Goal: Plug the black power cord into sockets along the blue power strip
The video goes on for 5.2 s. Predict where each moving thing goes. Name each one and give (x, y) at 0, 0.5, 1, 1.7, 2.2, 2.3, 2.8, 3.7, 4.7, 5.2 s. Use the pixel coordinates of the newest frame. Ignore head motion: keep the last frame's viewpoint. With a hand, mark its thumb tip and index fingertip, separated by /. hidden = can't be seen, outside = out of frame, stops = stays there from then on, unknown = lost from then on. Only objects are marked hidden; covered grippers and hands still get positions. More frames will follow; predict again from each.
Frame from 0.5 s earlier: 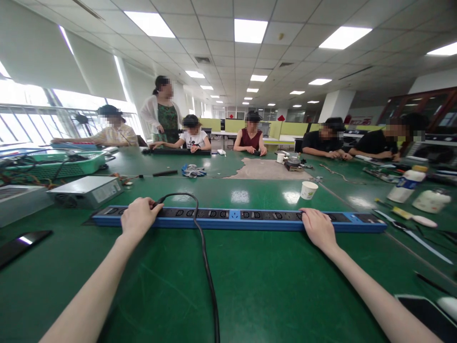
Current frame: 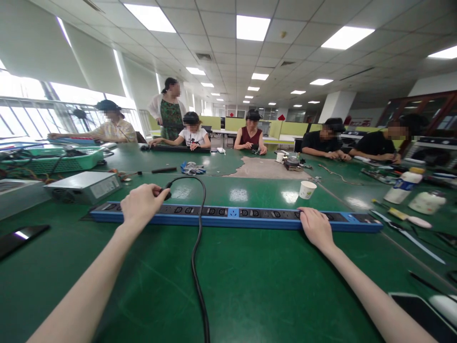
black power cord: (200, 230) (204, 230) (202, 229) (207, 233) (222, 233) (223, 233) (224, 235) (221, 249) (222, 248) (225, 246)
left hand: (169, 190)/(160, 192) (173, 197)/(162, 201) (171, 200)/(161, 205) (173, 198)/(164, 202) (185, 203)/(189, 198) (185, 205)/(191, 201) (196, 202)/(195, 201) (195, 211)/(205, 211) (204, 207)/(204, 205) (205, 206)/(203, 204)

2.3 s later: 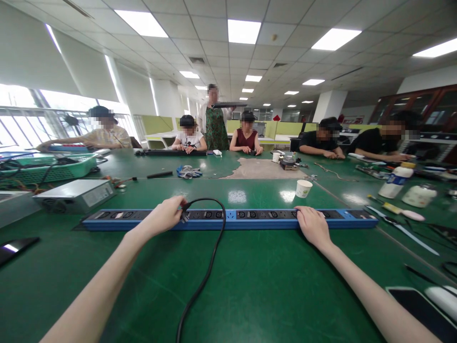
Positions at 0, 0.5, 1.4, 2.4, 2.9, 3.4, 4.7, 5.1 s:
black power cord: (220, 236) (221, 239) (218, 253) (220, 252) (222, 250) (237, 254) (238, 248) (262, 261)
left hand: (180, 210)/(187, 205) (192, 207)/(190, 205) (190, 216)/(201, 215) (200, 211)/(199, 209) (201, 210)/(199, 208) (230, 209)/(228, 208) (236, 193)/(232, 187) (280, 231)/(271, 200)
right hand: (301, 213)/(295, 210) (301, 213)/(295, 210) (302, 213)/(296, 210) (301, 212)/(296, 210) (303, 212)/(297, 210) (304, 212)/(298, 210) (302, 213)/(296, 210) (286, 201)/(279, 198)

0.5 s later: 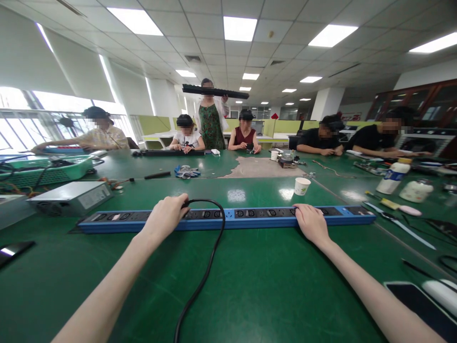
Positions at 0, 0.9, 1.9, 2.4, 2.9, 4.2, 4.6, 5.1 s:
black power cord: (219, 238) (216, 253) (218, 252) (220, 249) (235, 253) (236, 247) (260, 259) (240, 251)
left hand: (189, 207)/(187, 205) (187, 216)/(199, 215) (197, 211)/(197, 208) (198, 209)/(197, 208) (227, 208)/(225, 207) (233, 192)/(229, 185) (277, 229)/(268, 198) (234, 211)/(234, 206)
right hand: (299, 210)/(294, 207) (300, 210)/(294, 208) (300, 210)/(294, 207) (301, 209)/(295, 207) (302, 210)/(296, 207) (300, 211)/(294, 208) (283, 199)/(276, 196) (272, 208)/(272, 206)

